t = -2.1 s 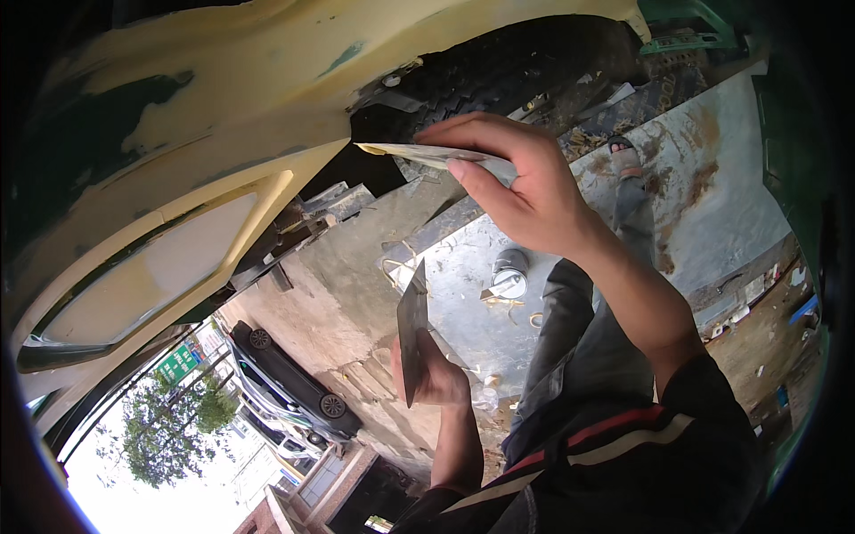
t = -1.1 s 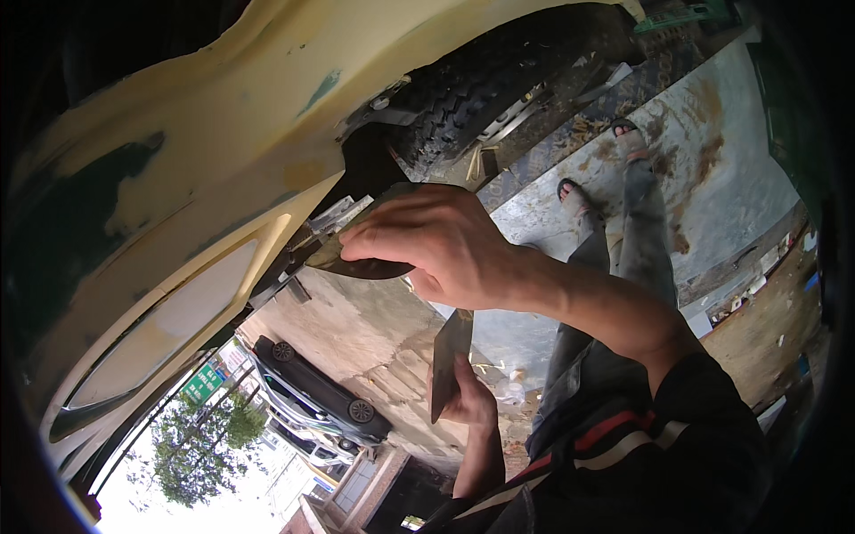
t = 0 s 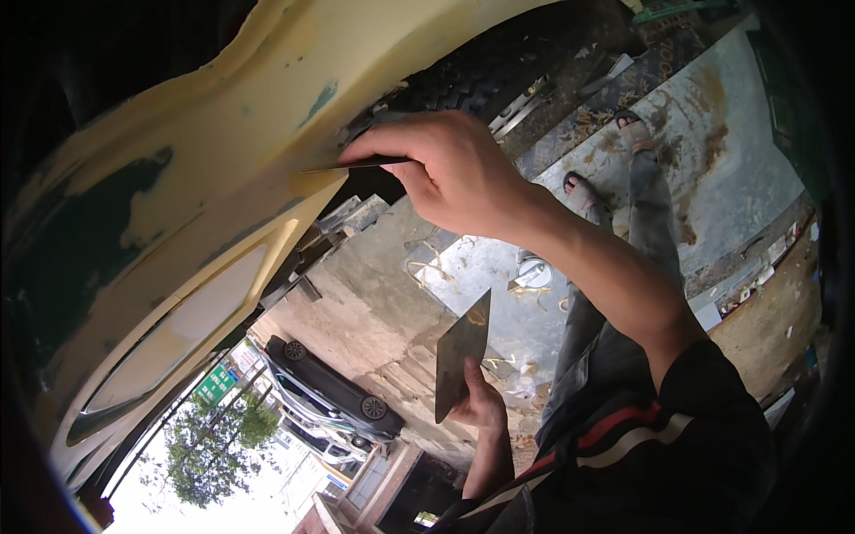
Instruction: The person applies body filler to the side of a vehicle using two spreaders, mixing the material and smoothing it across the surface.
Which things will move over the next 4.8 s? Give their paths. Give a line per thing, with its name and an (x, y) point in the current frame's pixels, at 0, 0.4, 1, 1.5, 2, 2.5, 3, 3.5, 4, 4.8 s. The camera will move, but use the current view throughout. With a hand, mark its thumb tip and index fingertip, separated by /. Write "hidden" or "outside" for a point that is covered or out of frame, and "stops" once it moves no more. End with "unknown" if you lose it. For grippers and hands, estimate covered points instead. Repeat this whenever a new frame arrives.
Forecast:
metal filler spreader: (363, 164) (370, 183) (361, 216) (357, 213) (359, 194) (335, 207) (347, 201) (339, 188) (496, 210) (587, 285)
wide metal spreader with a blob of filler: (462, 352) (461, 352) (458, 353) (458, 356) (456, 356) (458, 362) (458, 361) (462, 360) (457, 332) (440, 366)
left hand: (470, 359)/(451, 355) (470, 358)/(441, 354) (465, 357)/(446, 351) (466, 359)/(445, 354) (466, 364)/(443, 358) (468, 368)/(440, 364) (467, 367)/(450, 361) (473, 367)/(444, 361) (451, 348)/(428, 323) (459, 380)/(411, 371)
right hand: (392, 164)/(353, 155) (410, 177)/(358, 173) (399, 217)/(355, 205) (399, 207)/(353, 189) (397, 197)/(350, 176) (378, 204)/(325, 191) (386, 198)/(331, 191) (374, 191)/(327, 182) (518, 222)/(499, 190) (596, 262)/(586, 224)

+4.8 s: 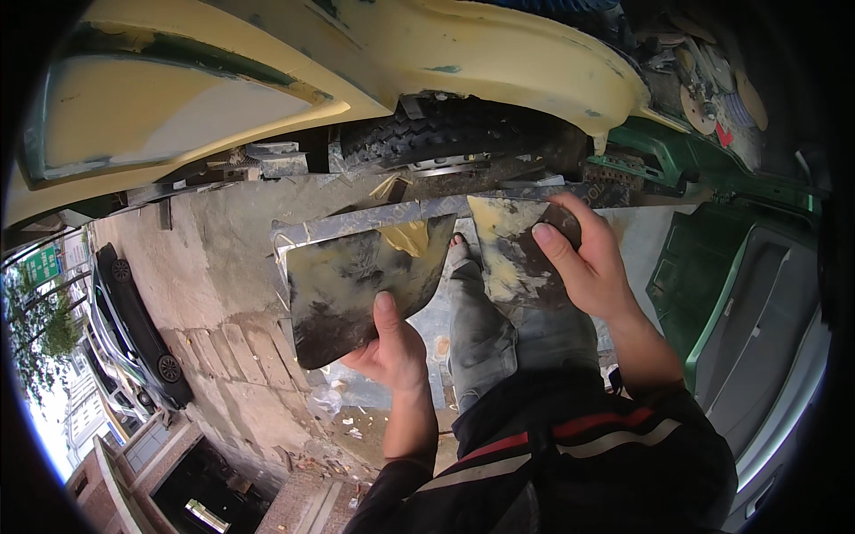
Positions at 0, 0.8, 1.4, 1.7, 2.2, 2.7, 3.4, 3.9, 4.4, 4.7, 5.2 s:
metal filler spreader: (517, 250) (528, 112) (424, 109) (420, 111) (410, 112) (424, 103) (414, 112) (432, 88) (427, 112) (434, 93) (428, 114)
wide metal spreader with a blob of filler: (367, 284) (438, 248) (450, 190) (435, 201) (441, 197) (442, 193) (444, 189) (443, 185) stops
left hand: (384, 300)/(333, 283) (448, 246)/(437, 237) (451, 200)/(436, 192) (436, 208)/(421, 197) (440, 205)/(425, 194) (441, 201)/(426, 190) (443, 197)/(427, 186) (443, 193)/(427, 182) stops
right hand: (533, 233)/(528, 219) (565, 147)/(525, 120) (447, 110)/(442, 110) (442, 109)/(432, 109) (444, 111)/(432, 110) (442, 103)/(428, 96) (441, 111)/(428, 109) (440, 88)/(413, 84) (448, 113)/(435, 109) (445, 91)/(422, 91) (436, 112)/(419, 114)

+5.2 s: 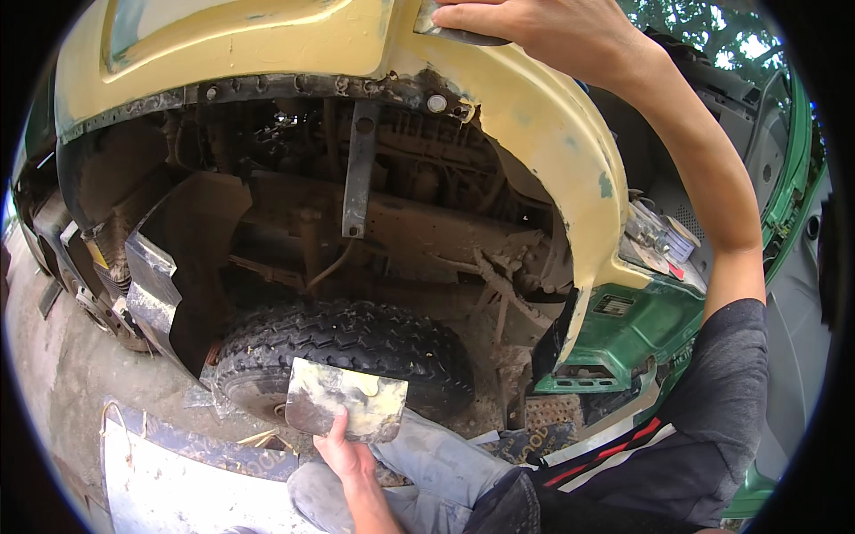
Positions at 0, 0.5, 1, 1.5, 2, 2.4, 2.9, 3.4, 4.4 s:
metal filler spreader: (452, 32) (463, 67) (432, 72) (664, 109) (511, 359) (493, 392) (539, 349) (528, 360) (517, 135)
wide metal spreader with a blob of filler: (346, 400) (353, 398) (345, 398) (348, 400) (429, 409) (417, 417) (420, 383) (477, 397) (339, 413)
left hand: (342, 410)/(320, 392) (349, 406)/(325, 389) (342, 408)/(318, 390) (344, 410)/(321, 390) (425, 417)/(402, 396) (414, 420)/(389, 399) (438, 391)/(395, 376) (474, 394)/(475, 382) (346, 419)/(334, 410)
right hand: (469, 20)/(448, 12) (481, 50)/(469, 45) (493, 65)/(506, 66) (637, 190)/(635, 180) (528, 362)/(521, 345) (510, 417)/(492, 398) (553, 326)/(554, 325) (540, 338)/(540, 331) (550, 146)/(546, 139)

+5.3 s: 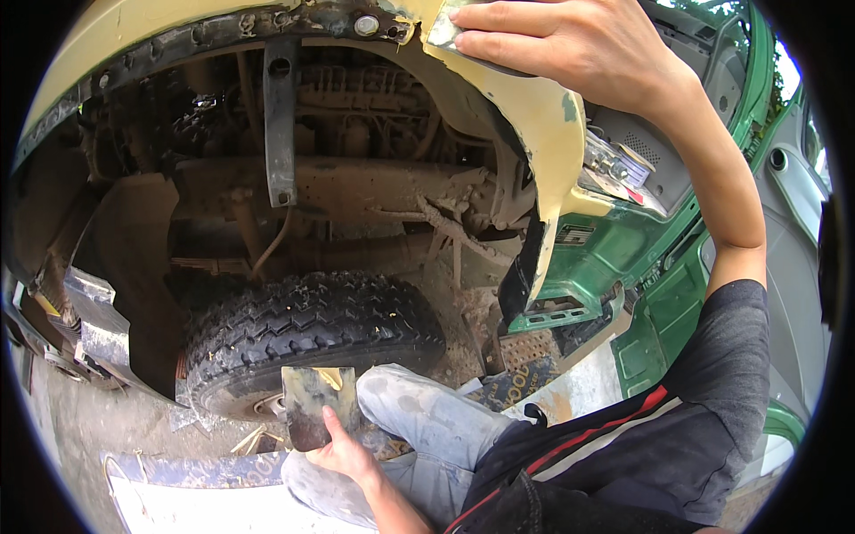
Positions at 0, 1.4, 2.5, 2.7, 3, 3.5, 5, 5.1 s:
metal filler spreader: (452, 33) (578, 188) (384, 344) (428, 386) (519, 75) (345, 228) (445, 396) (451, 392)
wide metal spreader with a blob of filler: (319, 403) (320, 352) (297, 379) (303, 373) (310, 375) (269, 401) (355, 361) (359, 358)
left hand: (327, 409)/(317, 404) (308, 359)/(286, 320) (291, 385)/(277, 353) (293, 377)/(277, 347) (293, 381)/(276, 349) (262, 402)/(257, 375) (357, 363)/(339, 342) (363, 360)/(342, 340)
right hand: (498, 47)/(483, 35) (599, 187)/(599, 174) (383, 366)/(358, 328) (437, 370)/(421, 356) (506, 105)/(534, 66) (319, 301)/(314, 231) (451, 384)/(447, 372) (456, 380)/(454, 365)

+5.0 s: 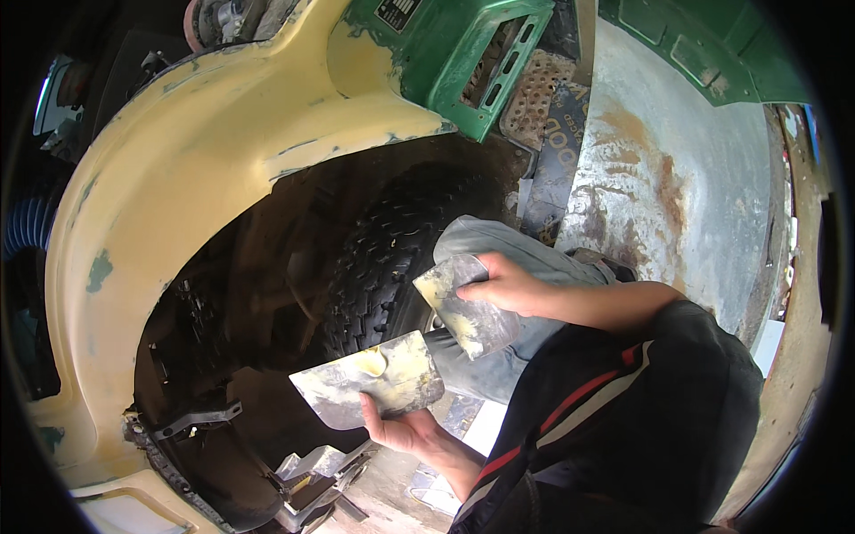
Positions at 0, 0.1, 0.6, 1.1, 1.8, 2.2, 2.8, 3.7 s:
metal filler spreader: (465, 307) (464, 302) (472, 268) (485, 229) (462, 201) (435, 194) (448, 195) (468, 192)
wide metal spreader with a blob of filler: (369, 380) (368, 377) (372, 353) (375, 306) (386, 322) (392, 325) (407, 315) (425, 314)
left hand: (360, 397)/(354, 374) (360, 392)/(353, 371) (364, 367)/(349, 351) (381, 312)/(351, 309) (386, 328)/(362, 322) (393, 329)/(364, 325) (409, 319)/(379, 315) (424, 319)/(391, 314)
right hand: (457, 296)/(448, 282) (456, 290)/(445, 273) (464, 255)/(456, 240) (492, 221)/(489, 201) (476, 204)/(475, 199) (453, 193)/(455, 193) (467, 191)/(462, 190) (483, 193)/(478, 187)

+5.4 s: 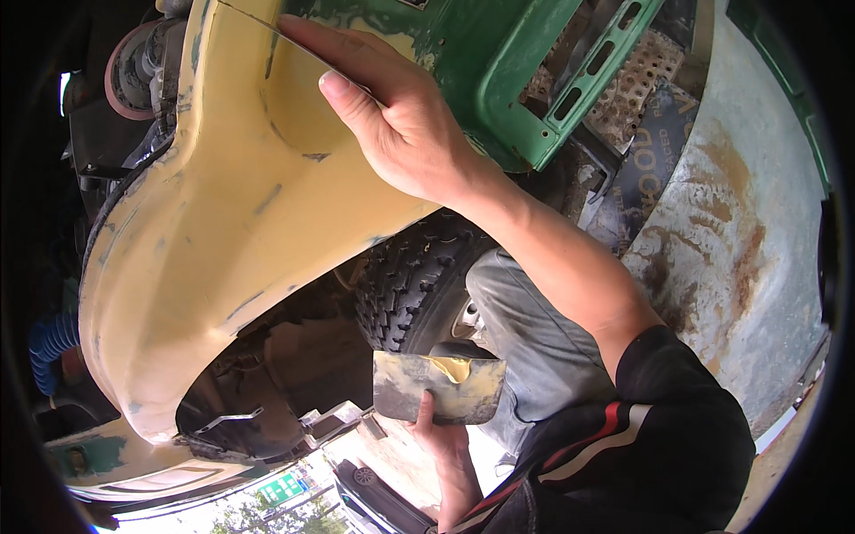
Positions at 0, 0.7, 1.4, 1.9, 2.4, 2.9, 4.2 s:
metal filler spreader: (305, 49) (289, 144) (287, 121) (448, 177) (523, 250) (455, 323) (339, 174)
left hand: (428, 396)/(408, 376) (425, 397)/(409, 376) (420, 401)/(403, 380) (419, 397)/(399, 377) (416, 392)/(395, 372) stops
right hand: (326, 80)/(300, 22) (353, 149)/(284, 111) (345, 130)/(286, 104) (498, 167)/(451, 146) (535, 264)/(535, 253) (475, 331)/(467, 317) (390, 164)/(317, 182)

